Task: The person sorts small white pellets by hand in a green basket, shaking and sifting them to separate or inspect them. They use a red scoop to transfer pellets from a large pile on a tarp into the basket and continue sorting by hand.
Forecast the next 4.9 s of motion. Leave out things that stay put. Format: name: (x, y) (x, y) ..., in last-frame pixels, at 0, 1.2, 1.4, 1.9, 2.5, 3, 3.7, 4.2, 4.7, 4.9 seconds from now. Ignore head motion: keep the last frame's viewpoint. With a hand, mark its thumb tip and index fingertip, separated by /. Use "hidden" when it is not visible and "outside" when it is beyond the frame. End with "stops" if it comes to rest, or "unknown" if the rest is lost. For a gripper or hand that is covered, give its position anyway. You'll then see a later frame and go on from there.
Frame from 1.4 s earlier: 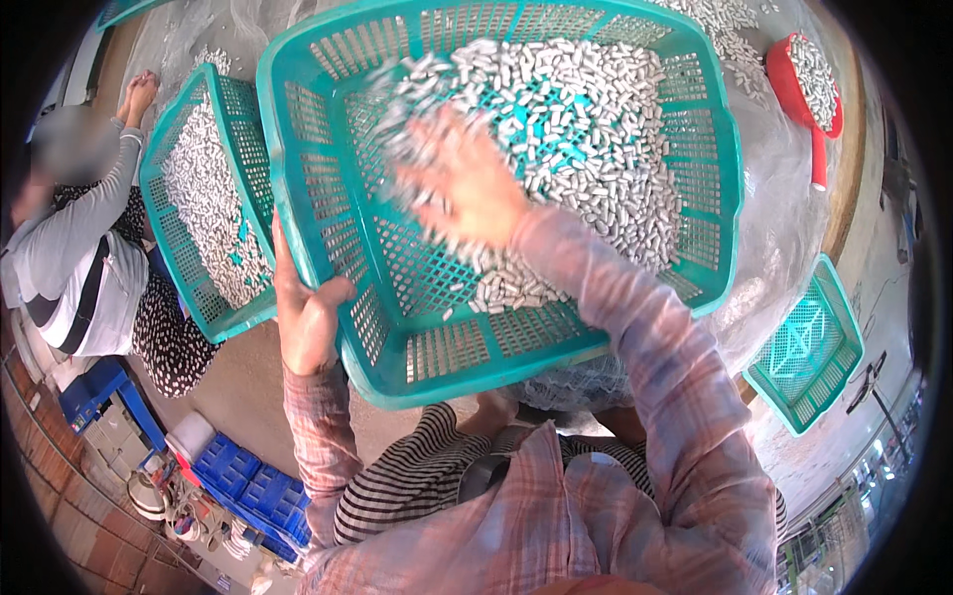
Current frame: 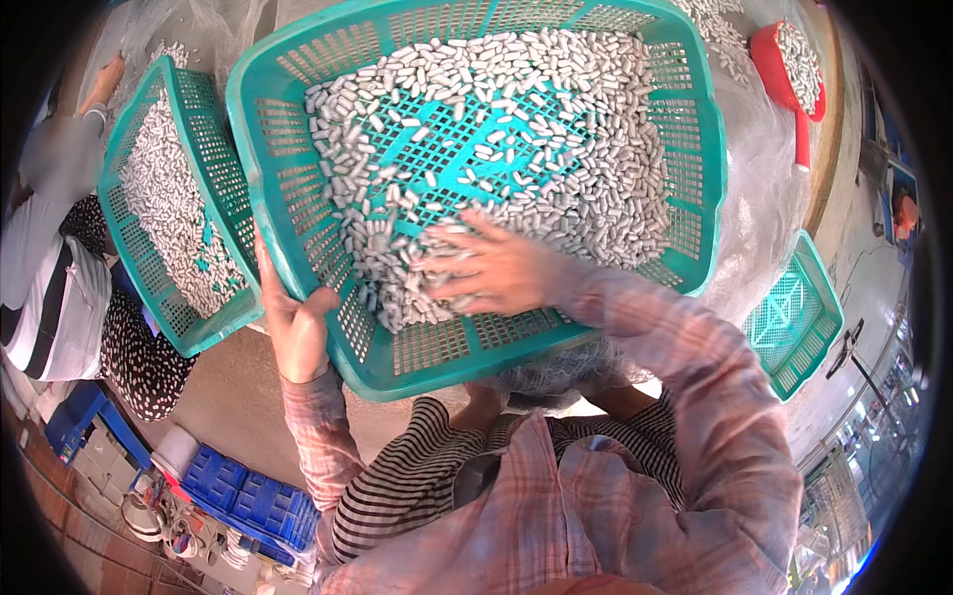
green plastic sieve basket: (476, 178) (465, 196) (462, 196) (505, 167) (608, 203) (618, 171) (607, 158) (616, 174) (639, 182) (637, 179)
batch of small white pellets: (506, 171) (499, 200) (492, 195) (512, 167) (538, 172) (576, 174) (580, 171) (566, 180) (569, 187) (595, 188)
left hand: (333, 294)/(275, 209) (321, 315)/(251, 228) (315, 309)/(242, 218) (333, 217)/(294, 143) (433, 226)/(382, 182) (641, 134)/(639, 86) (650, 139)/(642, 98) (553, 133)/(549, 80) (516, 167)/(512, 118) (647, 77)/(621, 42)
right hand: (473, 300)/(434, 273) (446, 151)/(442, 91) (430, 297)/(393, 266) (533, 181)/(503, 137) (740, 219)/(768, 159) (758, 201)/(771, 153) (759, 189)/(767, 141) (763, 197)/(768, 155) (777, 209)/(790, 168) (773, 201)/(786, 158)

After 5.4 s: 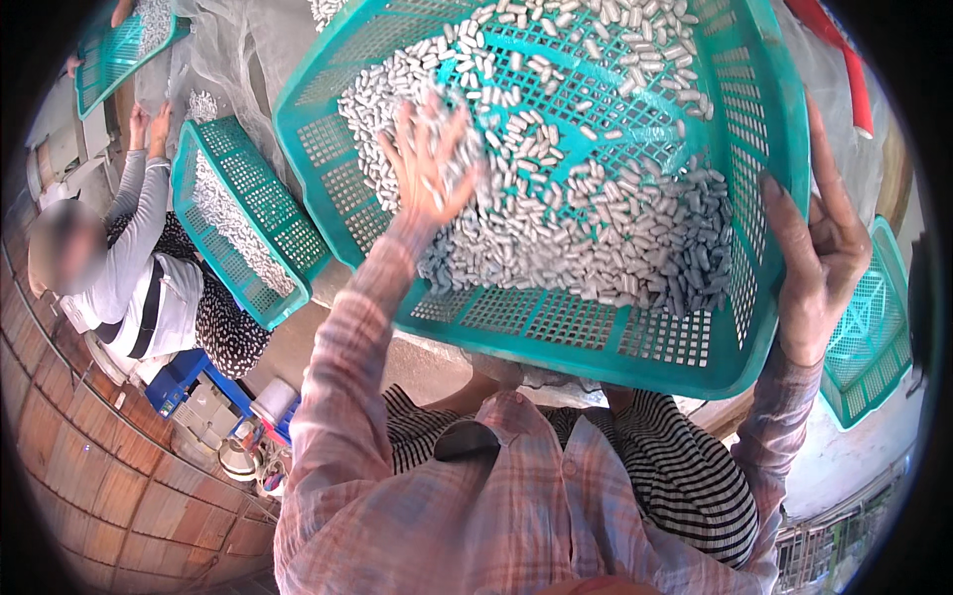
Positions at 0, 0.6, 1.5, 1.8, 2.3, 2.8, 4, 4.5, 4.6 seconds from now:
green plastic sieve basket: (543, 164) (556, 161) (532, 167) (504, 156) (527, 164) (517, 149) (491, 187) (508, 186) (497, 192)
batch of small white pellets: (543, 193) (539, 171) (546, 150) (519, 145) (539, 162) (523, 165) (552, 169) stops
left hand: (491, 168)/(475, 115) (496, 150)/(492, 99) (504, 219)/(517, 175) (596, 66)/(556, 17) (515, 138)/(498, 85) (497, 286)/(533, 262) (604, 140)/(578, 77) (487, 183)/(481, 136) (531, 120)/(496, 63)
right hand: (772, 188)/(793, 110) (770, 133)/(777, 68) (777, 201)/(803, 135) (759, 174)/(780, 103) (760, 186)/(784, 115) (743, 138)/(758, 92) (739, 175)/(755, 116) (746, 175)/(764, 119) (744, 170)/(761, 112)

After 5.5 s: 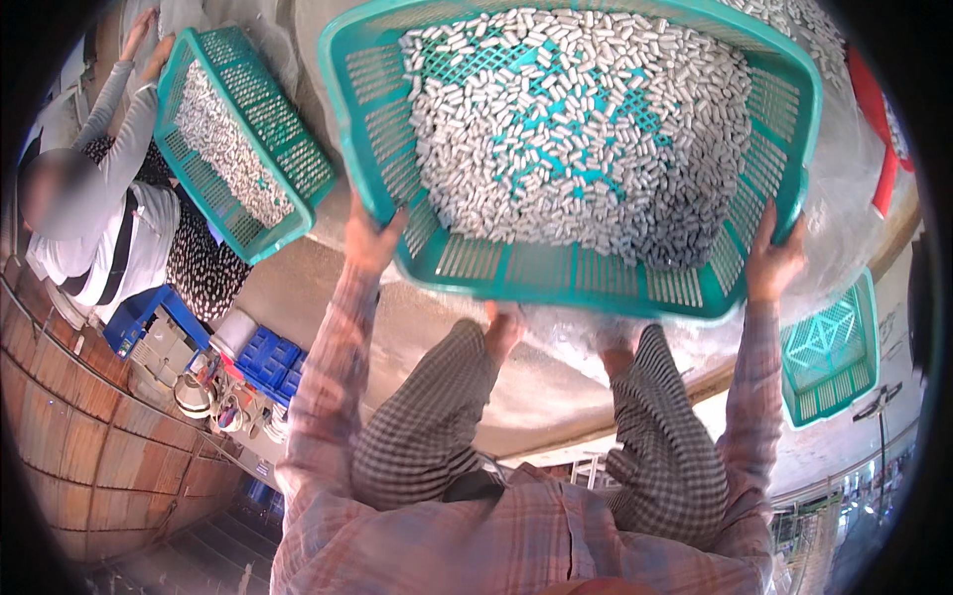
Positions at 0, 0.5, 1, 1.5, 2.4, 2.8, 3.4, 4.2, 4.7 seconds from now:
green plastic sieve basket: (573, 149) (416, 373) (370, 554) (367, 567) outside outside (243, 509) (226, 501) outside
batch of small white pellets: (581, 134) (497, 295) (419, 491) (364, 514) outside (293, 586) (319, 497) (363, 495) (363, 495)
left hand: (405, 211)/(382, 178) (291, 391)/(288, 378) (341, 501)/(336, 487) (384, 550)/(371, 540) (467, 564)/(444, 550) (476, 564)/(454, 527) (400, 497)/(393, 447) (415, 455)/(407, 426) (760, 546)/(747, 539)
right hand: (769, 202)/(786, 199) (728, 359)/(748, 335) outside outside unknown

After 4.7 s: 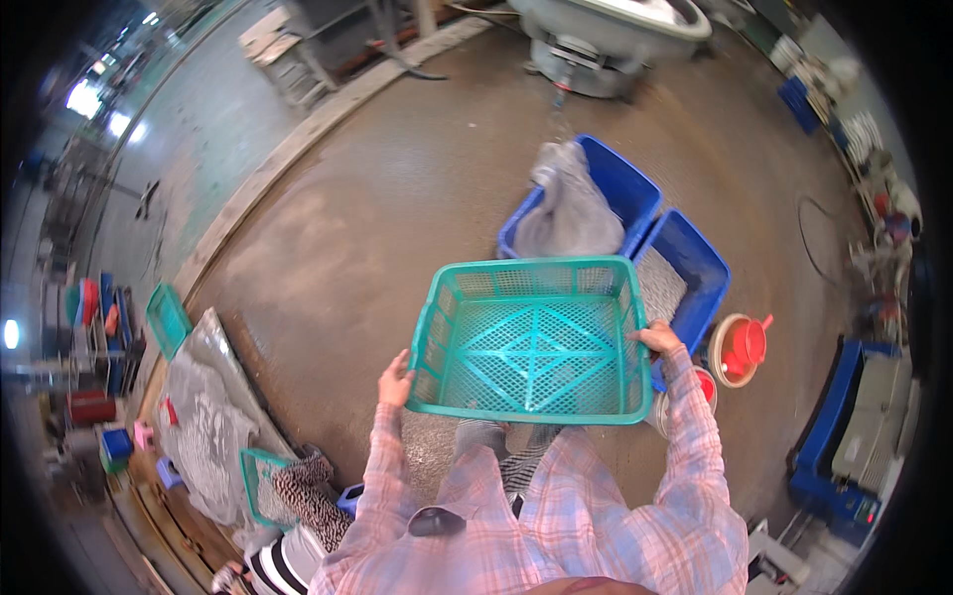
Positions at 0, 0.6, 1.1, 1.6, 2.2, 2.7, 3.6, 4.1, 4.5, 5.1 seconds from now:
green plastic sieve basket: (533, 342) (354, 262) (187, 296) (145, 417) (176, 424) (178, 420) (179, 416) (177, 416) (164, 421) (164, 421)
red plastic scoop: (170, 409) (170, 409) (170, 409) (170, 409) (170, 409) (138, 394) (176, 423) (77, 414) (118, 424) (129, 438)
left hand: (415, 374)/(404, 349) (324, 453)/(318, 444) (225, 414)/(226, 413) (170, 422)/(176, 423) (198, 416)/(206, 420) (201, 415)/(207, 419) (202, 413)/(207, 416) (200, 410)/(204, 412) (187, 454)/(192, 464) (170, 454)/(173, 469)
right hand: (631, 336)/(636, 339) (436, 218)/(440, 221) (199, 268)/(205, 267) (137, 395)/(146, 392) (126, 375)/(129, 370) (133, 395)/(133, 393) (138, 407)/(137, 410) (93, 412)/(92, 411) (114, 417)/(105, 416) (129, 431)/(117, 430)

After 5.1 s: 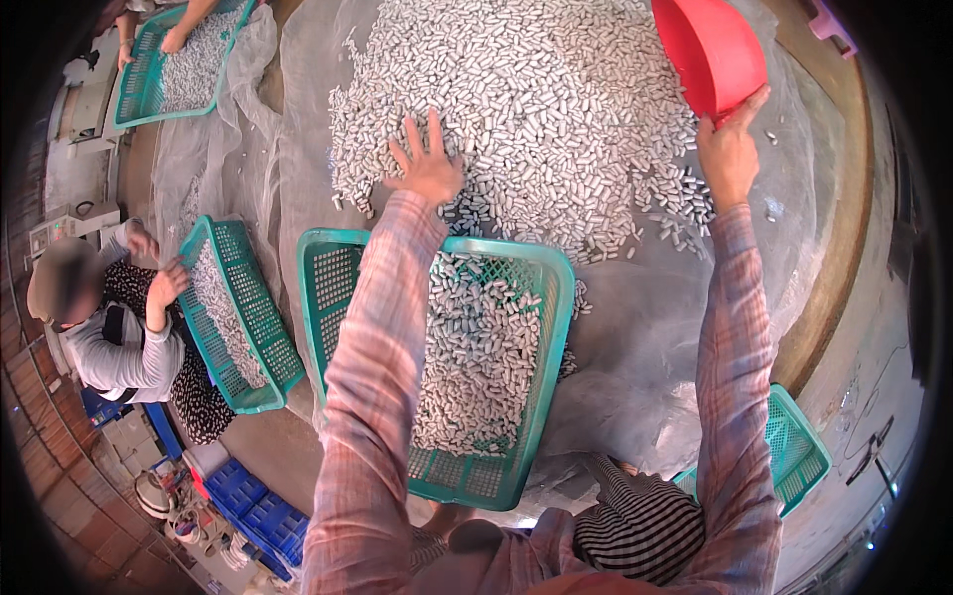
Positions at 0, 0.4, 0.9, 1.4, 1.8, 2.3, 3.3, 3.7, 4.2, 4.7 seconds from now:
green plastic sieve basket: (439, 364) (439, 364) (439, 364) (439, 364) (439, 364) (439, 364) (439, 364) (439, 364) (439, 364) (464, 374)
red plastic scoop: (710, 54) (616, 71) (598, 82) (669, 95) stops
left hand: (460, 164)/(429, 115) (413, 132)/(383, 146) (639, 104)/(597, 61) (441, 66)/(417, 60) (527, 124)/(517, 130) (590, 32)/(620, 35) (493, 70)/(480, 60) (540, 76)/(548, 71) (517, 226)/(496, 226) (562, 312)/(546, 318)
right hand: (707, 116)/(768, 93) (616, 144)/(683, 102) (609, 155)/(668, 124) (729, 123)/(758, 111) (598, 133)/(591, 116) (676, 48)/(653, 28) (550, 92)/(549, 73) (589, 90)/(585, 81) (608, 177)/(598, 162) (495, 144)/(465, 127)

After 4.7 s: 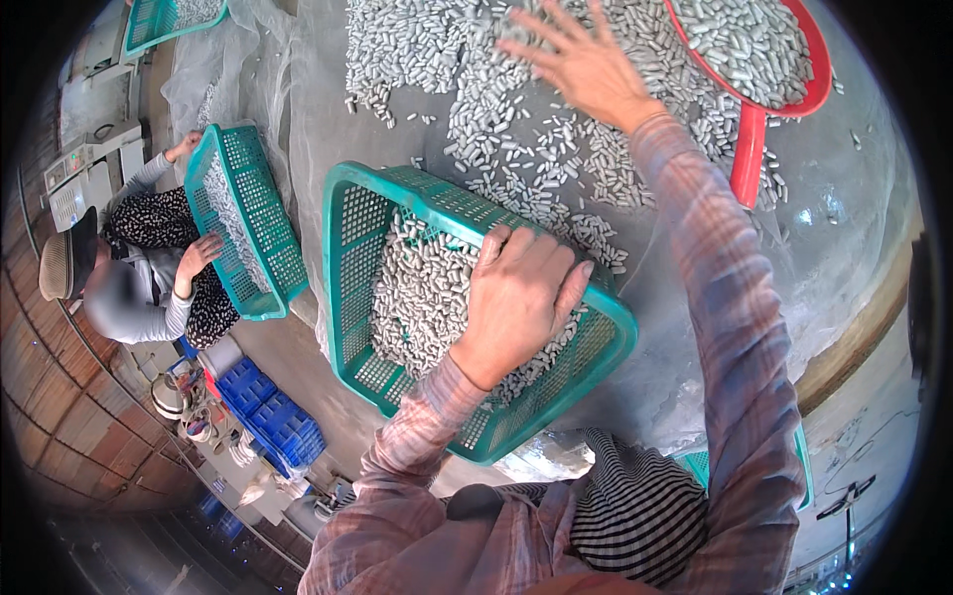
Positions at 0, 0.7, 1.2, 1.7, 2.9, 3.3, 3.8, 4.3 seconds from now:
green plastic sieve basket: (469, 312) (475, 313) (468, 321) (476, 326) (469, 337) (472, 344) stops
red plastic scoop: (750, 51) (750, 51) (750, 51) (750, 51) (750, 51) (750, 51) (768, 35) (753, 40)
translucent white mesh sheet: (596, 216) (596, 216) (596, 216) (596, 216) (596, 216) (596, 216) (698, 232) (704, 269)
left hand: (585, 271)/(565, 274) (601, 322)/(583, 313) (588, 336)/(572, 322) (596, 338)/(583, 325) (581, 286)/(567, 278) (720, 181)/(691, 123) (723, 141)/(720, 115) (705, 139)/(700, 128)
right hand: (537, 65)/(503, 42) (482, 143)/(450, 128) (548, 148)/(527, 86) (585, 261)/(575, 241) (625, 266)/(624, 257) unknown

